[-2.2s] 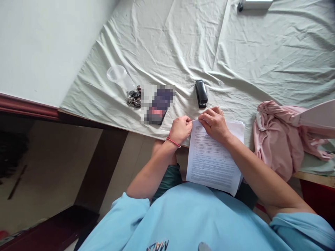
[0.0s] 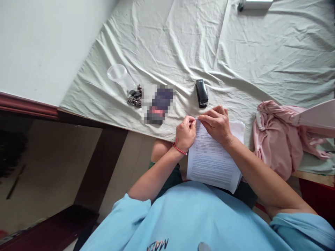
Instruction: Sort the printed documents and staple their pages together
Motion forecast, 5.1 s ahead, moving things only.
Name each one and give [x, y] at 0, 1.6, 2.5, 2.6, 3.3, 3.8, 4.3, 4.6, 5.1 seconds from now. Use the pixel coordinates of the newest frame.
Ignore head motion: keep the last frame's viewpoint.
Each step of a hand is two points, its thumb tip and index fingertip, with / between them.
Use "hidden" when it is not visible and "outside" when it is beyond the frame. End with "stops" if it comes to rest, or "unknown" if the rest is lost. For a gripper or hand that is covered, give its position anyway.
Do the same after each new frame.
stack of printed pages: [216, 153] [221, 141] [221, 141] [220, 141] [215, 143] [215, 143] [214, 141] [217, 131] [224, 122]
black stapler: [202, 93] [202, 93] [203, 97] [203, 97] [201, 100] [201, 102] [206, 85] stops
left hand: [195, 121]/[196, 122] [200, 117]/[198, 122] [200, 116]/[200, 120] [200, 117]/[200, 121] [197, 117]/[198, 123] [197, 116]/[199, 124] [188, 127]/[190, 135] [187, 110]/[189, 119] [203, 96]/[203, 101]
right hand: [199, 118]/[197, 120] [211, 103]/[208, 106] [204, 98]/[196, 97] [205, 98]/[196, 97] [194, 85]/[192, 78] [193, 87]/[191, 83] [258, 103]/[256, 93] [261, 111]/[241, 111] [252, 105]/[246, 105]

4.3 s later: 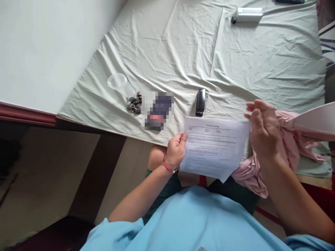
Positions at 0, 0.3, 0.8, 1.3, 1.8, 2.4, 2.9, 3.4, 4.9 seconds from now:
stack of printed pages: [214, 146] [216, 137] [222, 127] [222, 126] [226, 127] [228, 131] [229, 125] [229, 128] [225, 120]
left hand: [188, 132]/[189, 141] [186, 116]/[188, 125] [201, 103]/[202, 108] [204, 123]/[208, 122] [208, 129]/[210, 127] [212, 137]/[213, 136] [206, 119]/[211, 119] [211, 129]/[213, 135] [206, 122]/[210, 126]
right hand: [254, 110]/[251, 100] [257, 117]/[239, 117] [248, 111]/[243, 111] [249, 111]/[244, 106] [253, 110]/[248, 106] [252, 110]/[247, 108] [258, 110]/[254, 106] [258, 111]/[253, 106] [250, 113]/[250, 117]

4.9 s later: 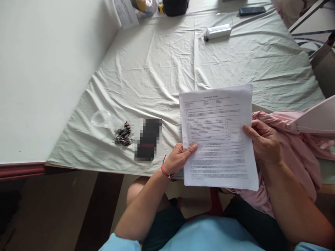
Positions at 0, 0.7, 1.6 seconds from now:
stack of printed pages: [218, 137] [218, 138] [210, 146]
right hand: [243, 126]/[245, 128] [243, 126]/[244, 128] [267, 190]/[267, 194]

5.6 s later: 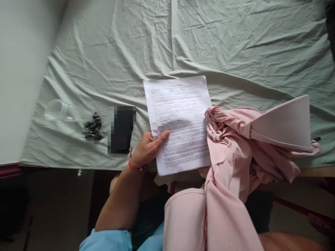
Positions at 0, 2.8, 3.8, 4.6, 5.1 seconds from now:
pink garment with visor hood: hidden [265, 141] hidden hidden [284, 111]
left hand: [170, 131]/[174, 133] [166, 133]/[170, 139] [166, 135]/[170, 142] [166, 136]/[170, 142] [156, 132]/[169, 134]

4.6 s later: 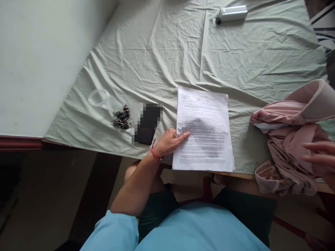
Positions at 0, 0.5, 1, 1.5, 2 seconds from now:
stack of printed pages: [203, 129] [205, 131] [207, 126] [211, 125] [212, 124]
left hand: [192, 135]/[190, 141] [187, 130]/[192, 133] [187, 127]/[193, 133] [184, 126]/[188, 134] [184, 126]/[188, 132]

